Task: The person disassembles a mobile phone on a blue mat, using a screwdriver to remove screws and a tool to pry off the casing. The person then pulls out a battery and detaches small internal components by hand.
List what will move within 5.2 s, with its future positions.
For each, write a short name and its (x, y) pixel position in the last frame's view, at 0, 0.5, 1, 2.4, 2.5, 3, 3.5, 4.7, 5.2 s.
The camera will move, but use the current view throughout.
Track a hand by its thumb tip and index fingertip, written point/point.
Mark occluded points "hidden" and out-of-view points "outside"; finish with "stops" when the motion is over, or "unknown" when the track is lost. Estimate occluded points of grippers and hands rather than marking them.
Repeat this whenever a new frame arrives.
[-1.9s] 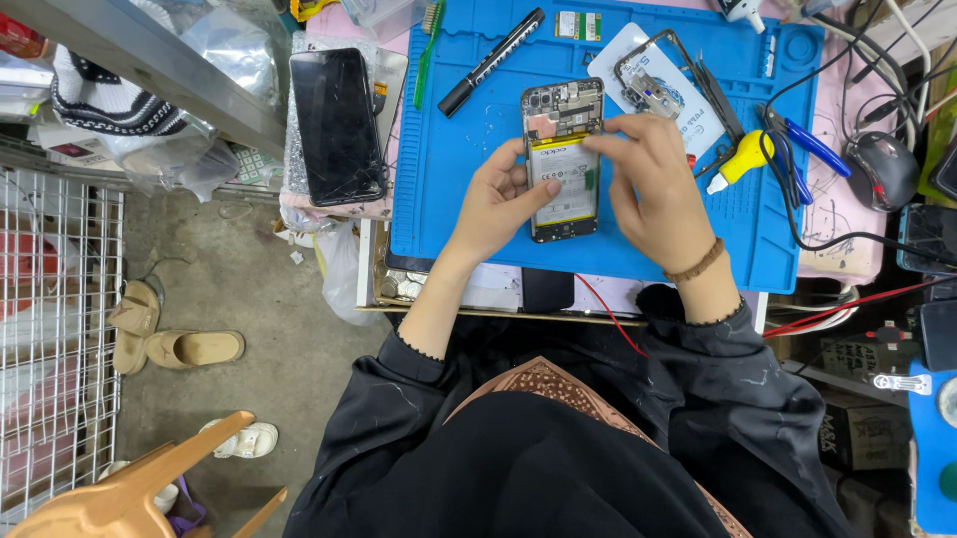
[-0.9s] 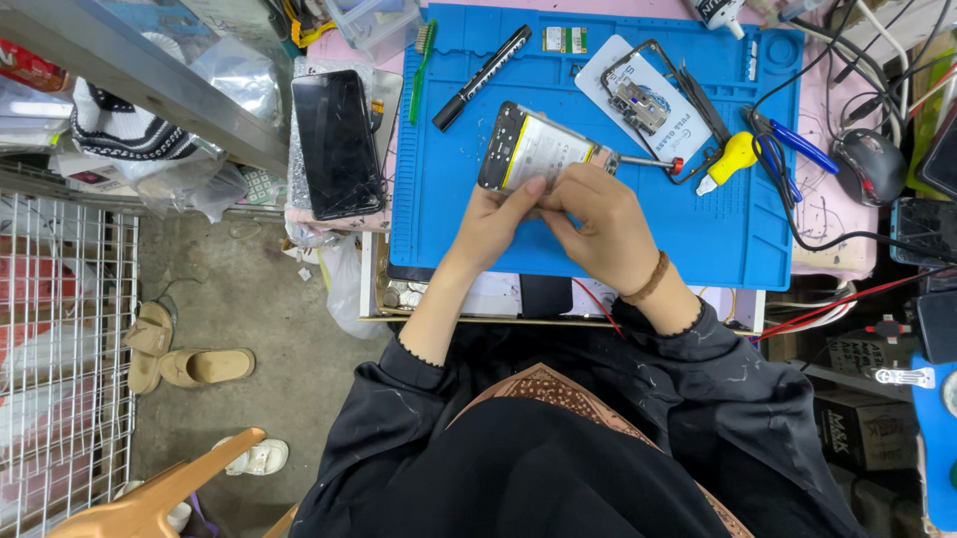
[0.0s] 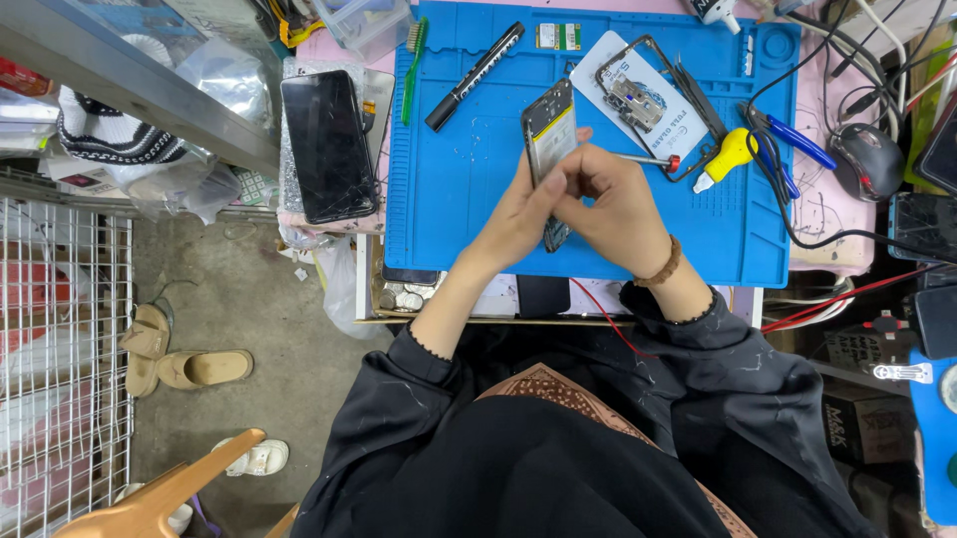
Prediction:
opened smartphone chassis: (552, 164) (554, 185) (553, 193) (553, 205) (553, 206) (549, 207) (552, 211) (559, 198) (552, 205)
white phone battery with yellow edges: (555, 145) (559, 157) (561, 159) (549, 202) (551, 200) (548, 197) (550, 211) (563, 185) (556, 193)
left hand: (555, 173)/(564, 127) (536, 143)/(575, 155) (539, 153)/(568, 176) (568, 148)/(580, 118) (570, 159)/(575, 119) (548, 155)/(552, 138) (538, 167)/(540, 136) (543, 197)/(561, 164) (571, 148)/(584, 105)
right hand: (545, 195)/(555, 184) (541, 183)/(547, 199) (551, 184)/(548, 203) (534, 208)/(544, 221) (532, 208)/(545, 225) (532, 208)/(536, 217) (529, 206)/(545, 224) (557, 185)/(556, 209) (542, 209)/(544, 223)

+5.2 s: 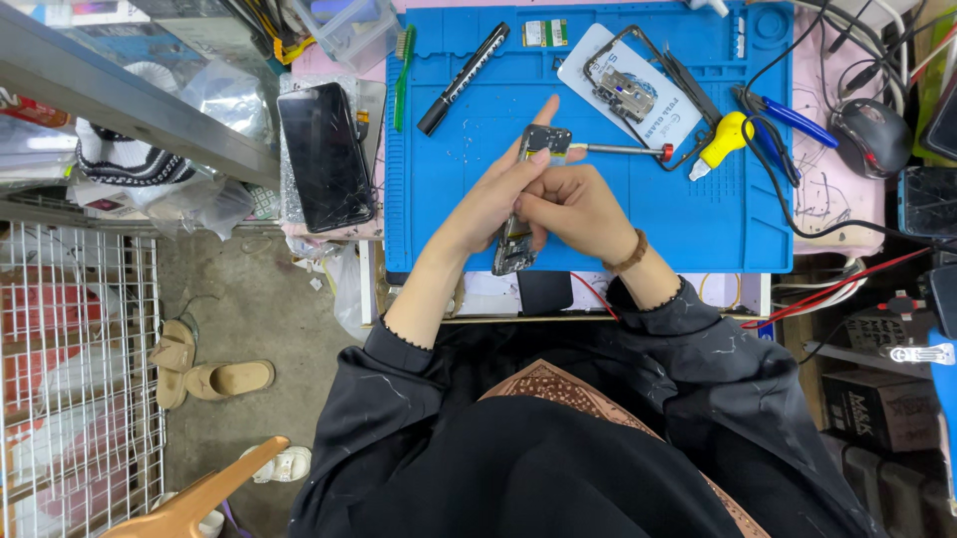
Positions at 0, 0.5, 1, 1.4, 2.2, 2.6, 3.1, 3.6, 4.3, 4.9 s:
opened smartphone chassis: (531, 199) (537, 199) (530, 205) (546, 193) (550, 200) (552, 197) (536, 188) (529, 160) (511, 175) (511, 179)
white phone battery with yellow edges: (534, 187) (537, 194) (534, 200) (547, 188) (548, 198) (552, 195) (627, 140) (620, 188) (600, 184) (602, 187)
yellow-handled pry tool: (722, 142) (722, 142) (722, 142) (722, 142) (722, 142) (722, 142) (722, 142) (722, 142) (722, 142) (717, 123)
left hand: (542, 141)/(555, 96) (548, 158)/(566, 120) (544, 179)/(573, 139) (557, 146)/(574, 131) (552, 161)/(589, 130) (556, 156)/(587, 127) (501, 137)/(568, 106) (523, 117)/(541, 77) (489, 134)/(527, 99) (484, 138)/(515, 106)
right hand: (521, 203)/(525, 217) (526, 205)/(538, 229) (523, 210)/(546, 238) (542, 185)/(560, 209) (551, 187)/(579, 216) (560, 182)/(586, 212) (675, 121)/(647, 126) (648, 178)/(679, 181) (582, 240)/(585, 177) (714, 136)/(750, 95)

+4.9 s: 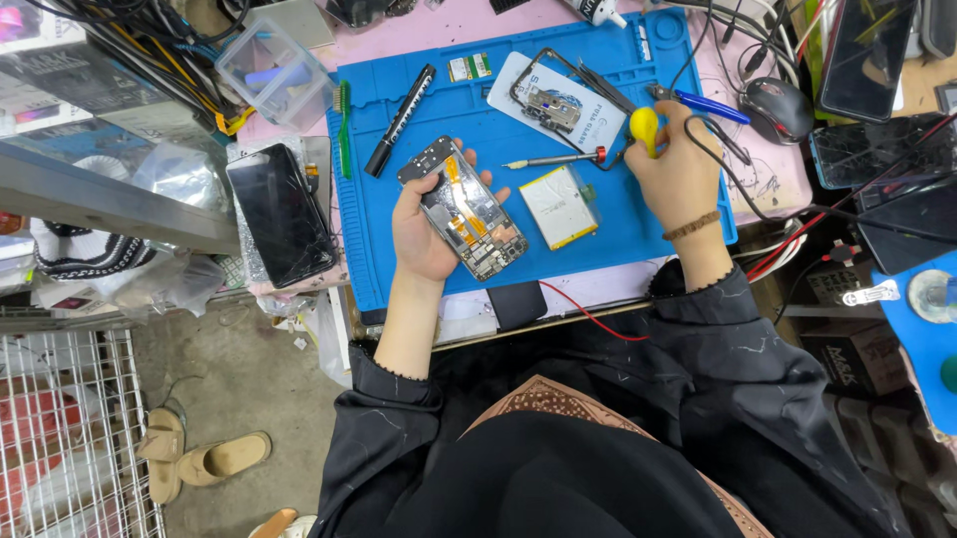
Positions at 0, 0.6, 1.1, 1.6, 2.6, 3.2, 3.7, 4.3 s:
white phone battery with yellow edges: (558, 208) (558, 208) (558, 208) (558, 208) (558, 208) (558, 208) (558, 208) (575, 193)
yellow-handled pry tool: (646, 130) (552, 182) (544, 185) (539, 200) (566, 209) (553, 181) (585, 236) (652, 179)
left hand: (432, 176)/(456, 144) (451, 176)/(484, 157) (451, 178)/(486, 157) (456, 179)/(485, 153) (462, 172)/(507, 173) (461, 169)/(503, 167) (463, 162)/(508, 159) (433, 168)/(462, 140)
right hand: (638, 144)/(661, 105) (549, 207)/(552, 187) (542, 213)/(543, 191) (538, 228)/(537, 201) (565, 229)/(563, 200) (557, 204)/(550, 180) (590, 244)/(587, 204) (605, 171)/(604, 178)

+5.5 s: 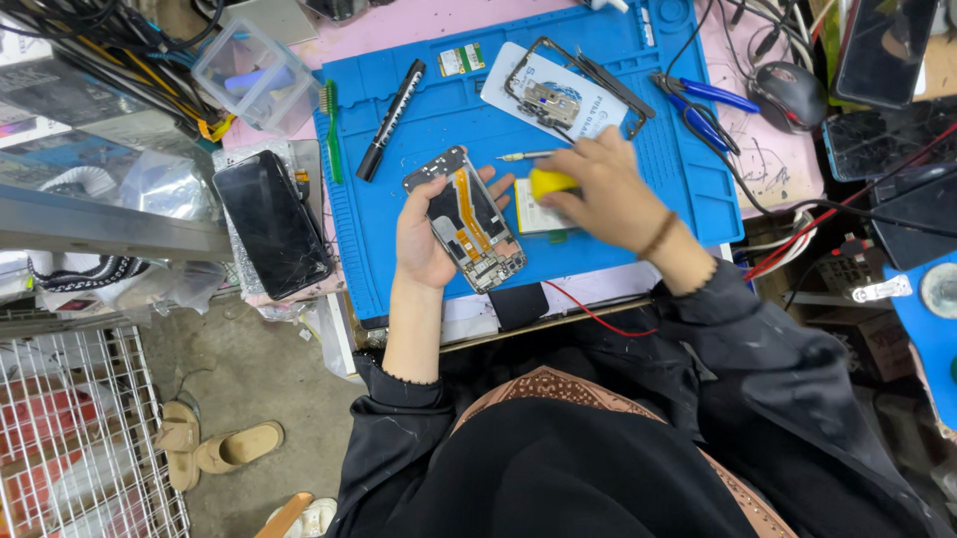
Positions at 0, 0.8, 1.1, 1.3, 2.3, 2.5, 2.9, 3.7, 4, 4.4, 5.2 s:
white phone battery with yellow edges: (547, 206) (547, 206) (547, 206) (547, 206) (547, 206) (547, 206) (547, 206) (547, 206) (547, 206) (547, 206) (638, 183)
yellow-handled pry tool: (552, 184) (577, 209) (556, 220) (580, 216) (546, 223) (549, 219) (534, 198) (547, 177) (585, 163) (575, 207) (685, 169)
right hand: (546, 203)/(541, 171) (574, 227)/(563, 199) (553, 239)/(543, 208) (574, 238)/(563, 208) (539, 244)/(530, 216) (544, 238)/(539, 210) (528, 215)/(527, 188) (538, 194)/(545, 169) (566, 205)/(574, 161) (563, 233)/(575, 183) (682, 176)/(709, 170)

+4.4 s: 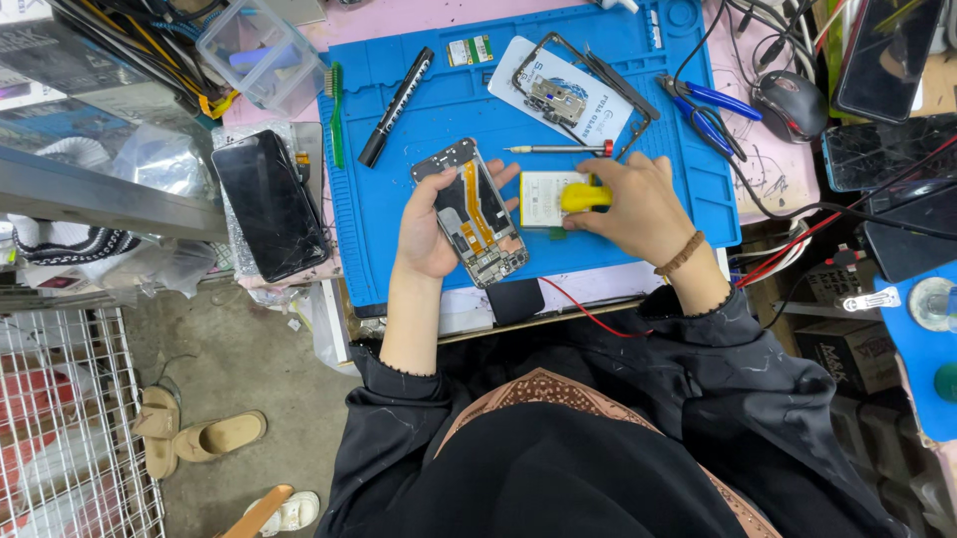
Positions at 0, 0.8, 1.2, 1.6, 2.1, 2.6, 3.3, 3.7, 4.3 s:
opened smartphone chassis: (470, 212) (464, 209) (464, 211) (465, 210) (476, 184) (507, 175) (483, 189) (485, 192) (439, 160)
white phone battery with yellow edges: (555, 199) (647, 177) (636, 202) stops
yellow-handled pry tool: (585, 199) (695, 165) (574, 188) (551, 180) (553, 191) stops
precision screwdriver with red cap: (561, 148) (561, 148) (561, 148) (561, 148) (561, 148) hidden hidden hidden (541, 144)
left hand: (449, 163)/(495, 154) (433, 166)/(475, 155) (385, 163)/(470, 148) (390, 162)/(463, 143) (382, 166)/(445, 133) (484, 210)/(511, 179) (444, 169)/(509, 174) (443, 167)/(508, 170) (394, 159)/(455, 129)
right hand: (569, 226)/(583, 176) (689, 174)/(715, 169) (567, 207)/(596, 183) (551, 213)/(560, 188) (547, 194)/(550, 164) (534, 100)/(535, 80) (513, 183)/(513, 127) (514, 176)/(515, 125) (564, 134)/(549, 119)

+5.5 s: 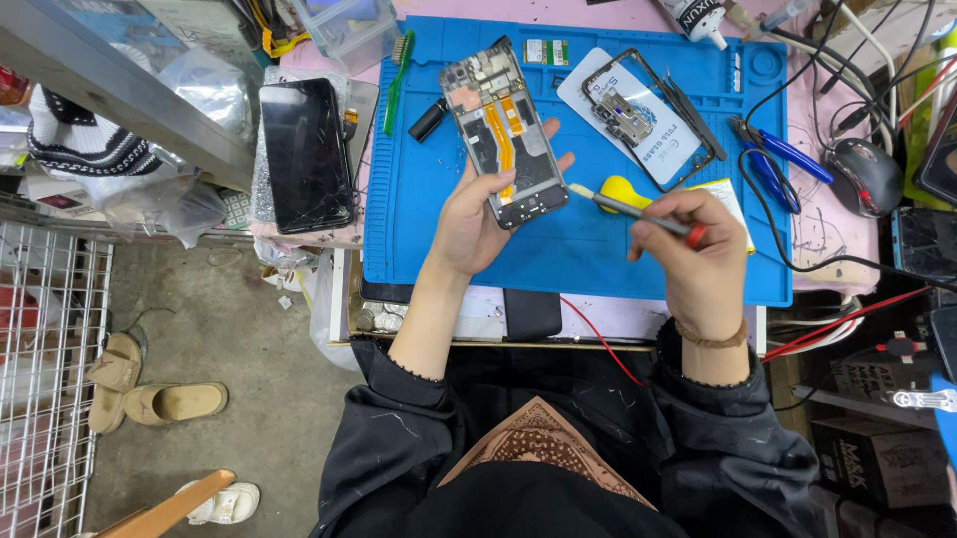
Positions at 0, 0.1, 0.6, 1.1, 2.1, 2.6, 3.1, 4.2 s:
opened smartphone chassis: (504, 136) (521, 149) (559, 181) (562, 189) (565, 172) stops
precision screwdriver with red cap: (640, 214) (661, 198) (671, 194) (654, 208) (645, 189) (608, 197) (615, 186) (628, 173)
left hand: (510, 173)/(520, 108) (515, 172)/(532, 124) (551, 186)/(529, 131) (574, 263)/(561, 194) (573, 243)/(559, 197) (572, 238)/(561, 190) (607, 218)/(590, 213) (603, 233)/(598, 203)
right hand: (639, 225)/(651, 208) (669, 210)/(674, 195) (666, 198)/(692, 175) (647, 211)/(671, 187) (638, 194)/(685, 170) (608, 211)/(628, 184) (610, 197)/(630, 169) (618, 189)/(652, 154)

